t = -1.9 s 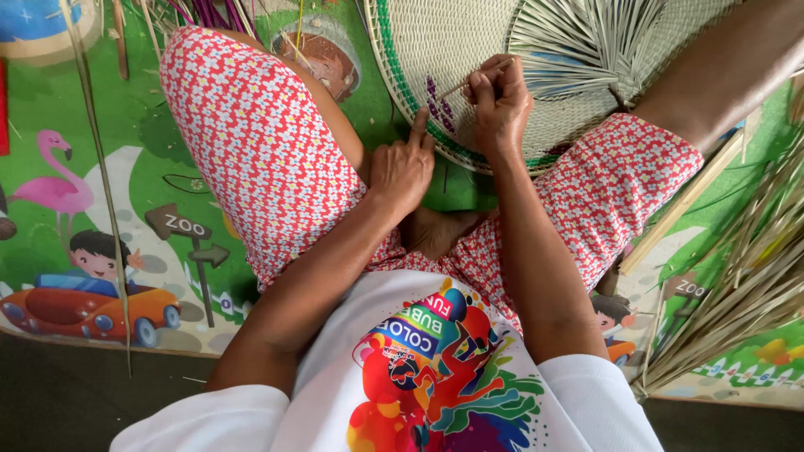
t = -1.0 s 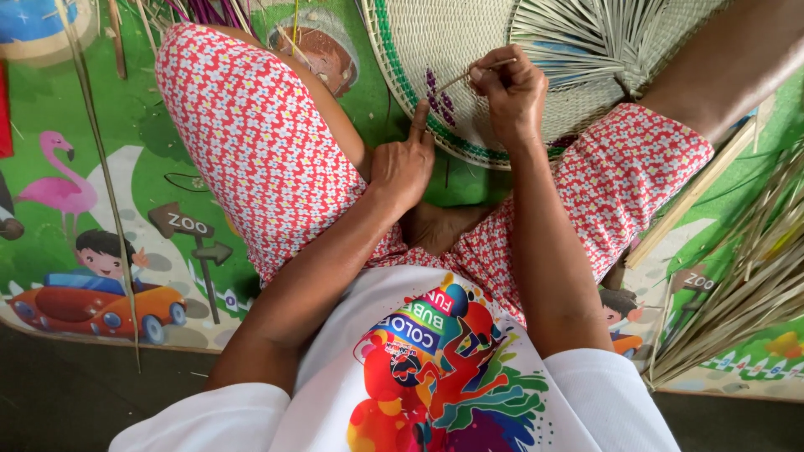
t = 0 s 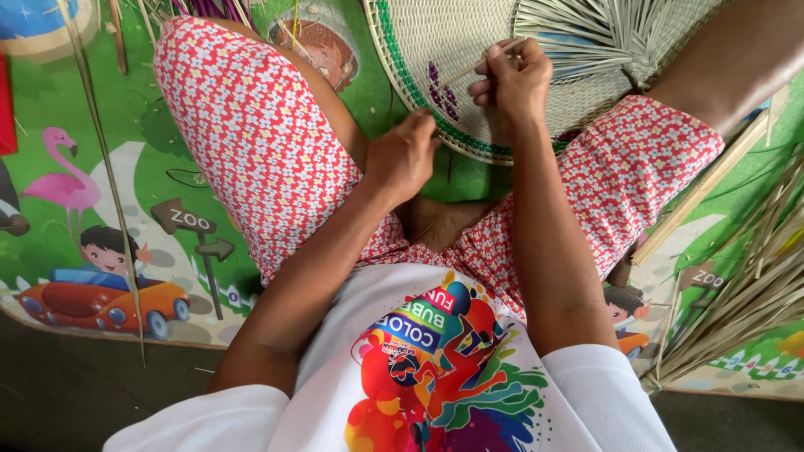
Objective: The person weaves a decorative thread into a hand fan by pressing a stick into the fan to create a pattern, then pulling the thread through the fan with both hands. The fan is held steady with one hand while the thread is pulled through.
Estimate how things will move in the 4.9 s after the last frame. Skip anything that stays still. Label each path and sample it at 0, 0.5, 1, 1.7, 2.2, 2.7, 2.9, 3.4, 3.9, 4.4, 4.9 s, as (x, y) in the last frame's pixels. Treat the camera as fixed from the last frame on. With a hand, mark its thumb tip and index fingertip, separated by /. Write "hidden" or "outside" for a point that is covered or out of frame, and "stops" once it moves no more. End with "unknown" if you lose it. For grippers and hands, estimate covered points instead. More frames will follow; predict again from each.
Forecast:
purple decorative thread: hidden hidden (421, 100) (420, 91) (419, 91) (421, 91) (410, 80) (427, 95) stops
left hand: (436, 140)/(429, 133) (412, 109)/(405, 116) (409, 107)/(408, 117) (425, 93)/(411, 103) (420, 96)/(411, 103) (425, 95)/(410, 103) (409, 93)/(403, 103) (419, 101)/(412, 110) (410, 102)/(408, 112) (406, 105)/(396, 117) (410, 104)/(406, 116)
right hand: (491, 47)/(495, 52) (481, 51)/(491, 51) (503, 48)/(507, 48) (505, 49)/(510, 49) (505, 48)/(513, 53) stops

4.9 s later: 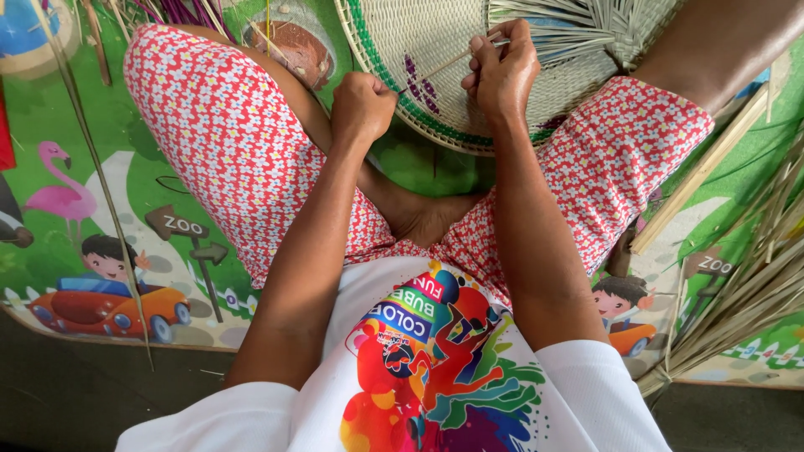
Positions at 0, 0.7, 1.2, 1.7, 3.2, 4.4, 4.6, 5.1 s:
woven palm hand fan: (543, 53) (543, 53) (543, 53) (543, 53) (509, 59) (520, 52) (518, 49) (532, 47)
thin wooden stick: (464, 55) (464, 56) (465, 59) (465, 60) (529, 57) hidden hidden hidden
purple decorative thread: (403, 90) (404, 89) (403, 89) (401, 90) (401, 91) (479, 45) (479, 44) (423, 75)
left hand: (387, 98)/(383, 110) (386, 92)/(385, 109) (387, 89)/(390, 98) (387, 94)/(388, 102) (380, 96)/(382, 98) (387, 81)/(388, 93) (393, 85)/(393, 92) (413, 164)/(416, 128)
right hand: (480, 37)/(490, 39) (484, 37)/(495, 41) (485, 41)/(499, 45) (485, 42)/(499, 48) (541, 15)/(538, 29) (483, 50)/(484, 45) (492, 27)/(488, 39) (460, 41)/(460, 48)

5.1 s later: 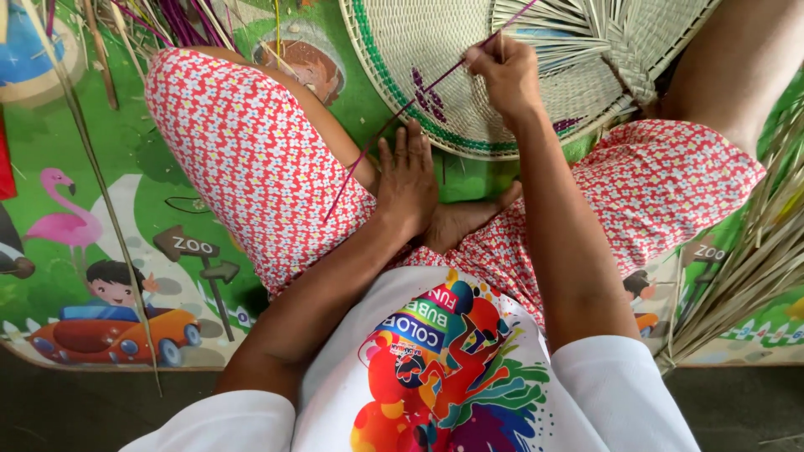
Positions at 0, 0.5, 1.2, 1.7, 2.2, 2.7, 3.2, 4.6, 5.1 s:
woven palm hand fan: (538, 55) (524, 56) (540, 55) (534, 56) (532, 58) (531, 60) (531, 60) (528, 53) (541, 26)
purple decorative thread: (433, 85) (460, 62) (462, 63) (474, 51) (477, 52) (477, 54) (478, 53) (465, 60) (463, 72)
left hand: (424, 172)/(425, 136) (425, 174)/(424, 135) (424, 174)/(425, 134) (423, 171)/(426, 135) (422, 173)/(425, 134) (423, 173)/(425, 136) (423, 172)/(425, 134) (406, 90)/(414, 97) (407, 97)/(411, 107)
right hand: (469, 52)/(469, 59) (505, 21)/(516, 43) (475, 45)/(482, 54) (457, 60)/(464, 64) (461, 61)/(468, 70) (459, 64)/(468, 72) (458, 64)/(468, 72) (486, 43)/(497, 33) (474, 65)/(481, 65)

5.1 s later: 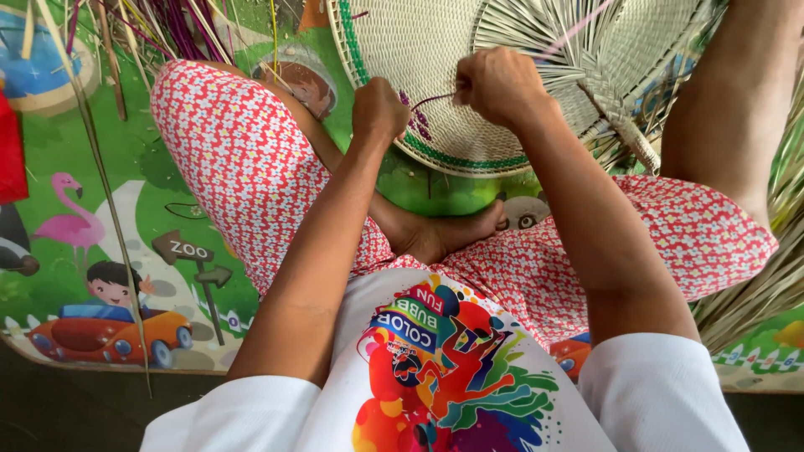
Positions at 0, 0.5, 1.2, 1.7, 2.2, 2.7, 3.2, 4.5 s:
woven palm hand fan: (515, 56) (517, 63) (521, 73) (521, 73) (521, 73) (521, 73) (521, 59) (512, 64)
thin wooden stick: hidden hidden hidden hidden (557, 133) (482, 151) hidden (459, 172)
purple decorative thread: (446, 95) (435, 108) (418, 128) (333, 114) (375, 71) (448, 150) (380, 94) (421, 149)
left hand: (395, 117)/(398, 126) (397, 115)/(398, 111) (386, 114)/(377, 82) (178, 88)/(185, 99) unknown
right hand: (455, 90)/(462, 90) (491, 151)/(480, 153) (452, 158)/(453, 158) (485, 149)/(487, 155) (526, 122)/(536, 133) (455, 148)/(463, 155) (615, 118)/(613, 124) (435, 164)/(442, 179)

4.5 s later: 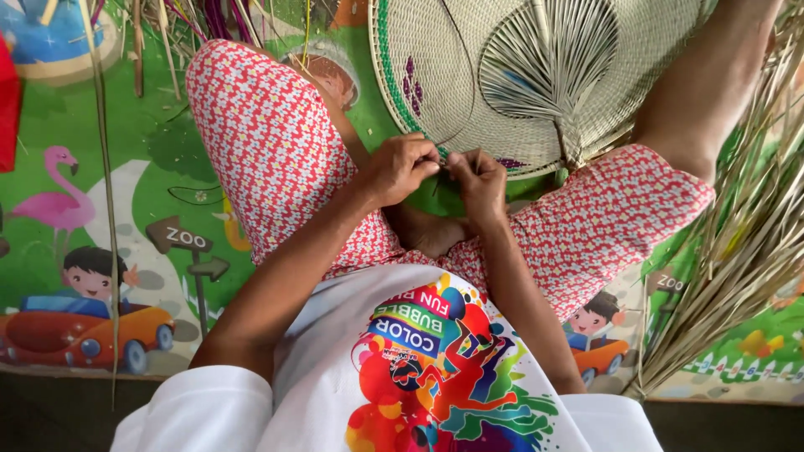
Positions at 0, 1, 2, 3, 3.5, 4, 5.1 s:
thin wooden stick: (479, 163) (484, 124) (459, 90) (456, 83) (445, 77) (454, 81) (456, 78)
purple decorative thread: (446, 138) (128, 166) (119, 150) stops
left hand: (434, 157)/(430, 153) (396, 126)/(383, 132) (392, 142)/(385, 143) stops
right hand: (456, 155)/(461, 169) (492, 118)/(494, 121) (467, 87)/(472, 85) (466, 79)/(471, 77) (455, 74)/(453, 74) (464, 78)/(468, 72) (461, 75)/(466, 71)

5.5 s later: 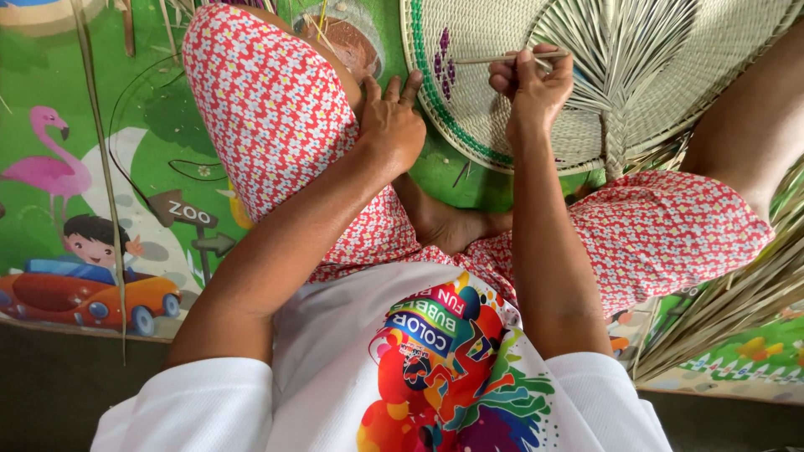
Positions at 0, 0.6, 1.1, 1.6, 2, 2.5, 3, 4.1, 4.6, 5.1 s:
thin wooden stick: (506, 58) (496, 57) (500, 66) (485, 60) (499, 56) (496, 61) (499, 65) (493, 66) (493, 62) (489, 61)
purple decorative thread: (109, 128) (109, 128) (109, 128) (109, 128) (109, 128) (109, 128) (109, 128) (109, 128) (109, 128) (414, 50)
left hand: (417, 127)/(411, 129) (417, 128)/(412, 127) (416, 127)/(412, 123) (414, 129)/(411, 123) (415, 129)/(411, 127) (416, 127)/(410, 123) (416, 125)/(410, 121) (418, 127)/(409, 122) (417, 128)/(409, 124) (417, 55)/(406, 49)
right hand: (525, 53)/(534, 50) (509, 47)/(518, 48) (511, 61)/(520, 59) (495, 56)/(492, 59) (504, 51)/(517, 48) (506, 53)/(516, 53) (505, 61)/(516, 59) (496, 63)/(508, 62) (490, 62)/(505, 62) (499, 64)/(504, 61)

